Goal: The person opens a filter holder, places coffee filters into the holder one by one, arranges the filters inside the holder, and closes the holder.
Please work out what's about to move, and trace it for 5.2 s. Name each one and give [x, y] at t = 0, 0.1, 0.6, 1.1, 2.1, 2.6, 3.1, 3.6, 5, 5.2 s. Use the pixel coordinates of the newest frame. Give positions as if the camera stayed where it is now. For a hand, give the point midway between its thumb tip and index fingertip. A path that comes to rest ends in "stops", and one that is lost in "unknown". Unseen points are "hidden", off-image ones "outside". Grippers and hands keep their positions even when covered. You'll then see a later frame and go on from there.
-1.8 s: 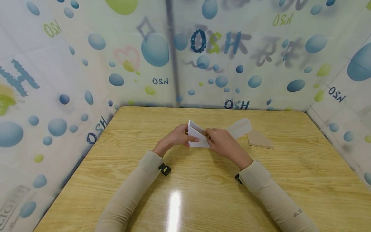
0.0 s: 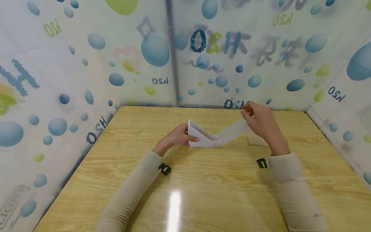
right hand: [239, 111] [241, 110] [251, 110] [256, 122] [259, 137] [259, 138] [259, 138] [258, 138] [260, 133] [259, 132]

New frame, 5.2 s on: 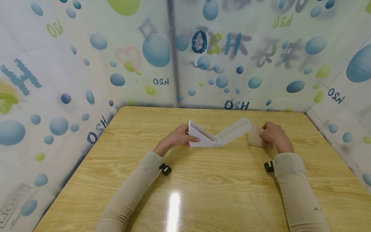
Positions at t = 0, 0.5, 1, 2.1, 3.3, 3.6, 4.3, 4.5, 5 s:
brown paper coffee filter: [256, 137] [256, 132] [257, 126] [260, 118] [256, 116] [255, 116] [251, 116] stops
right hand: [260, 132] [258, 128] [259, 125] [267, 116] [262, 114] [261, 113] [256, 115] stops

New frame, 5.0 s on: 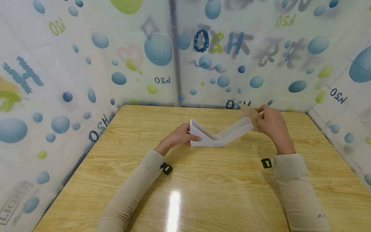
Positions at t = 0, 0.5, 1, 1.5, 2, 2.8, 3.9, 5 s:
brown paper coffee filter: [250, 115] [249, 115] [249, 115] [248, 115] [245, 114] [239, 116] [227, 120] [213, 122]
right hand: [255, 114] [254, 115] [254, 115] [254, 114] [249, 113] [245, 112] [231, 114] [218, 121]

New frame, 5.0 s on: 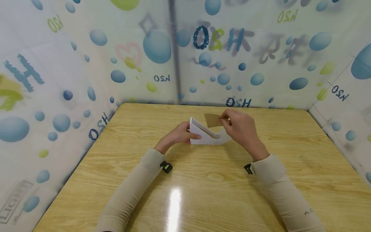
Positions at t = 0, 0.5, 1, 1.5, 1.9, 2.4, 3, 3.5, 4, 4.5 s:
brown paper coffee filter: [213, 121] [210, 121] [208, 124] [207, 126] [206, 127] [204, 128] stops
right hand: [218, 119] [214, 121] [212, 123] [210, 125] [210, 125] [208, 126] [208, 127] [206, 129] stops

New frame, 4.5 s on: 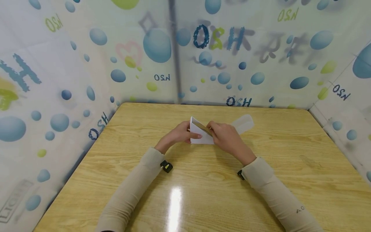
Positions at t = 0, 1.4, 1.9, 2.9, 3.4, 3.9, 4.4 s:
right hand: [205, 129] [204, 132] [203, 134] [203, 134] [211, 128] [222, 122] [229, 118]

